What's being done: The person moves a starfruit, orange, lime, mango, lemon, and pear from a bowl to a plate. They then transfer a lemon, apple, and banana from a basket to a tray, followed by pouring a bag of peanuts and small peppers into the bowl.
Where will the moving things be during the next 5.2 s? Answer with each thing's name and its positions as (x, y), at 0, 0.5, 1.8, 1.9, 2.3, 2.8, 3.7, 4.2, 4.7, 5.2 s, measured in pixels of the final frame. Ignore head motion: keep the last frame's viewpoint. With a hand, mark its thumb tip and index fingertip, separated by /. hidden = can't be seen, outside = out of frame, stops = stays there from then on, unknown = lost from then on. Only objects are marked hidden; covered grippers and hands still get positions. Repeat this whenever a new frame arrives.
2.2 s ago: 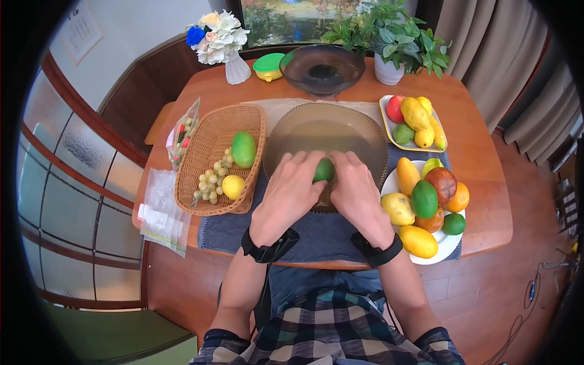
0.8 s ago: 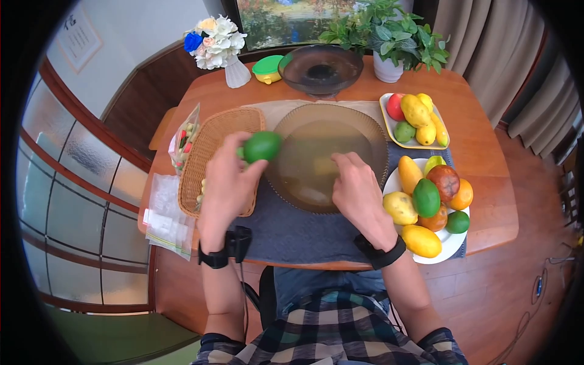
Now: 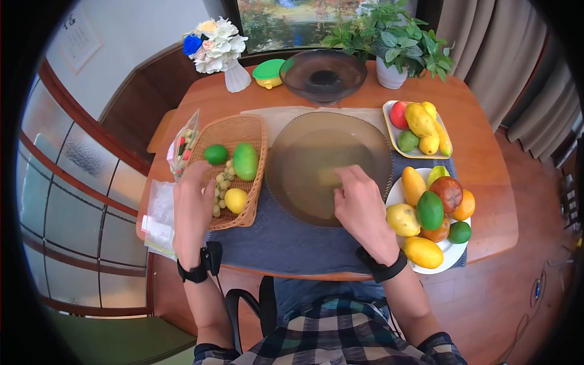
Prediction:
clear zip-top bag: (184, 144) (184, 144) (184, 144) (184, 144) (184, 144) (184, 144) (184, 144) (182, 141) (175, 142) (148, 112)
mix of peanuts, small green peppers and red fruits: (184, 148) (184, 148) (184, 148) (184, 148) (184, 148) (184, 148) (184, 148) (182, 145) (176, 146) (152, 119)
left hand: (211, 184)/(208, 166) (307, 196)/(311, 179) (297, 204)/(310, 181) (292, 215)/(313, 192) (283, 299)/(325, 352) (302, 210)/(313, 191) (176, 175)/(179, 156) (174, 164)/(174, 144) (159, 144)/(161, 146) (126, 122)/(129, 118)
right hand: (342, 191)/(337, 173) (340, 191)/(336, 178) (343, 197)/(335, 186) (342, 197)/(335, 186) (340, 196)/(334, 185) (340, 197)/(333, 185) (347, 202)/(338, 194) stops

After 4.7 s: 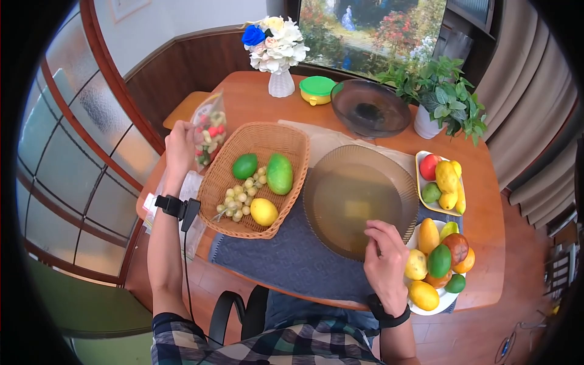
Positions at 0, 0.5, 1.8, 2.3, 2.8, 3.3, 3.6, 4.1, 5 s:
clear zip-top bag: (209, 130) (197, 92) (414, 195) (418, 200) (407, 200) (407, 194) (412, 184) (406, 171) (392, 161)
mix of peanuts, small green peppers and red fruits: (210, 136) (200, 101) (419, 207) (425, 205) (412, 204) (392, 214) (378, 219) (365, 223) (365, 220)
left hand: (191, 127)/(192, 130) (169, 94)/(173, 91) (364, 186)/(367, 164) (388, 184)/(383, 167) (374, 192)/(371, 180) (368, 193)/(366, 182) (367, 200)/(364, 182) (362, 199)/(347, 174) (351, 194)/(340, 171)
right hand: (374, 239)/(369, 232) (375, 238)/(371, 230) (461, 213)/(458, 187) (454, 196)/(454, 180) (442, 189)/(442, 176) (439, 177)/(443, 170) (437, 162)/(444, 158) (417, 133)/(437, 141) (396, 121)/(423, 117)

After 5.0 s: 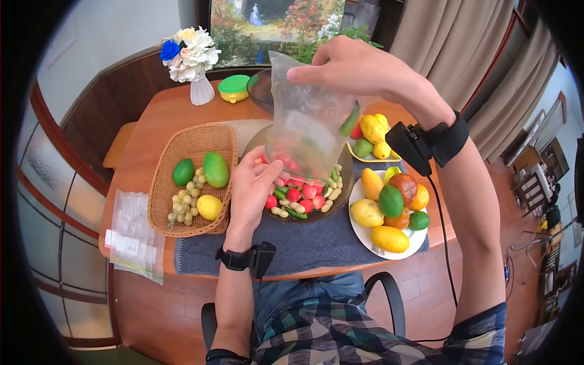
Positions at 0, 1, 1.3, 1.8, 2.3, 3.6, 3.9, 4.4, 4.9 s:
clear zip-top bag: (308, 121) (310, 118) (308, 123) (307, 118) (305, 119) (332, 119) (330, 112) (324, 110) (308, 99)
left hand: (279, 161)/(266, 147) (277, 166)/(262, 148) (278, 165)/(265, 147) (275, 164)/(270, 158) (273, 163)/(268, 158) (267, 144)/(264, 132) (258, 141)/(260, 136) (253, 144)/(256, 139) (241, 146)/(247, 142)
right hand: (295, 80)/(324, 74) (347, 72)/(354, 77) (341, 73)/(346, 77) (344, 73)/(341, 70) (345, 86)/(334, 63) (387, 101)/(381, 98) (389, 96)/(381, 82) (351, 54)/(344, 53) (374, 58)/(372, 40)

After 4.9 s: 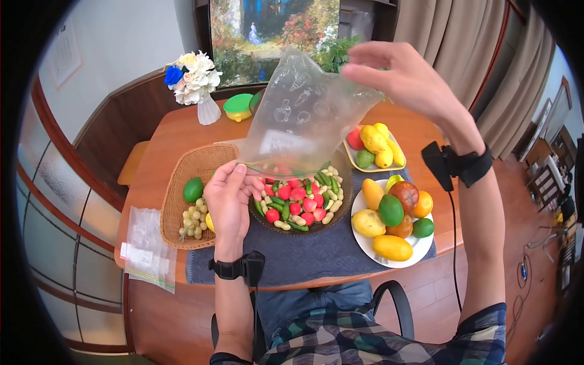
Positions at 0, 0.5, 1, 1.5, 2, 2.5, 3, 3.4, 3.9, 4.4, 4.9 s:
clear zip-top bag: (299, 117) (301, 136) (300, 136) (292, 141) (287, 131) (323, 141) (134, 169) (141, 240) (146, 241) (151, 243) (151, 243)
mix of peanuts, small green peppers and red fruits: (297, 196) (297, 196) (297, 196) (297, 196) (297, 196) (297, 196) (297, 196) (297, 196) (297, 196) (297, 196) (301, 182)
left hand: (240, 166)/(246, 162) (235, 168)/(239, 163) (254, 183)/(247, 169) (238, 160)/(240, 145) (256, 195)/(230, 168) (242, 176)/(247, 162) (103, 203)/(96, 189) (140, 258)/(137, 252) (150, 274)/(147, 266) (189, 244)/(185, 222) (308, 226)/(307, 192)
right hand: (351, 72)/(352, 53) (374, 98)/(366, 97) (353, 83)/(345, 86) (337, 86)/(328, 88) (345, 71)/(336, 73) (372, 96)/(363, 93) (378, 194)/(368, 174) (327, 222)/(322, 214) (313, 222)/(310, 218) (317, 228)/(317, 216) (315, 209)/(322, 179)

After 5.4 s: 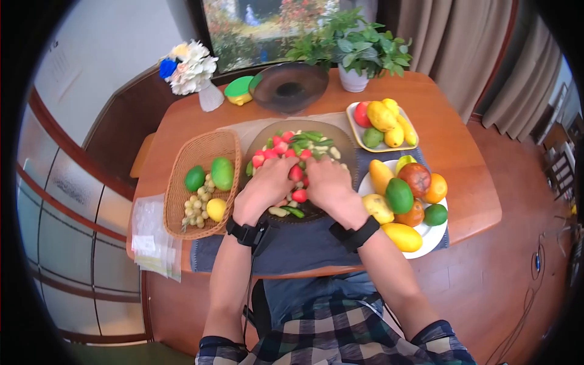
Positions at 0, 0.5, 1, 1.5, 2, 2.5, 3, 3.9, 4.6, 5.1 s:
left hand: (291, 181)/(296, 162) (279, 174)/(274, 151) (293, 192)/(297, 156) (295, 201)/(296, 162) (302, 203)/(305, 170) (297, 179)/(296, 162) (286, 152)/(281, 129) (287, 193)/(289, 165) (288, 177)/(295, 160) (309, 198)/(308, 166)
right hand: (309, 183)/(313, 167) (308, 168)/(314, 147) (312, 176)/(310, 166) (307, 192)/(303, 155) (312, 202)/(305, 158) (308, 172)/(298, 148) (313, 173)/(310, 134) (315, 186)/(307, 161) (308, 180)/(306, 160) (321, 202)/(311, 155)

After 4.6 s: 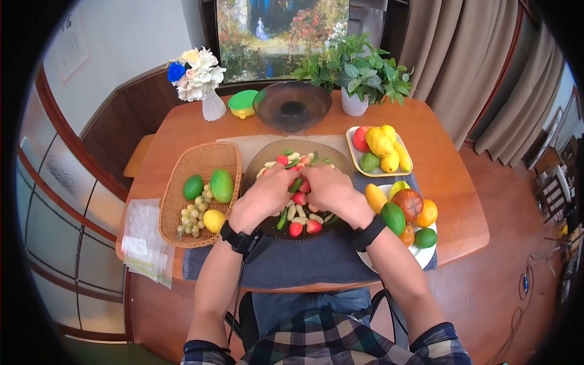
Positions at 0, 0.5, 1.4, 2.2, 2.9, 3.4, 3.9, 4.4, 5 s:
left hand: (287, 195)/(295, 179) (307, 217)/(308, 186) (284, 176)/(278, 151) (290, 202)/(294, 182) (284, 202)/(299, 178) (289, 215)/(293, 183) (286, 204)/(296, 178) (274, 201)/(283, 169) (282, 203)/(291, 183)
right hand: (306, 199)/(306, 180) (318, 221)/(312, 176) (307, 184)/(317, 172) (312, 197)/(309, 186) (303, 196)/(306, 190) (311, 204)/(311, 182) (303, 201)/(308, 192) (306, 204)/(308, 190) (303, 207)/(306, 194)

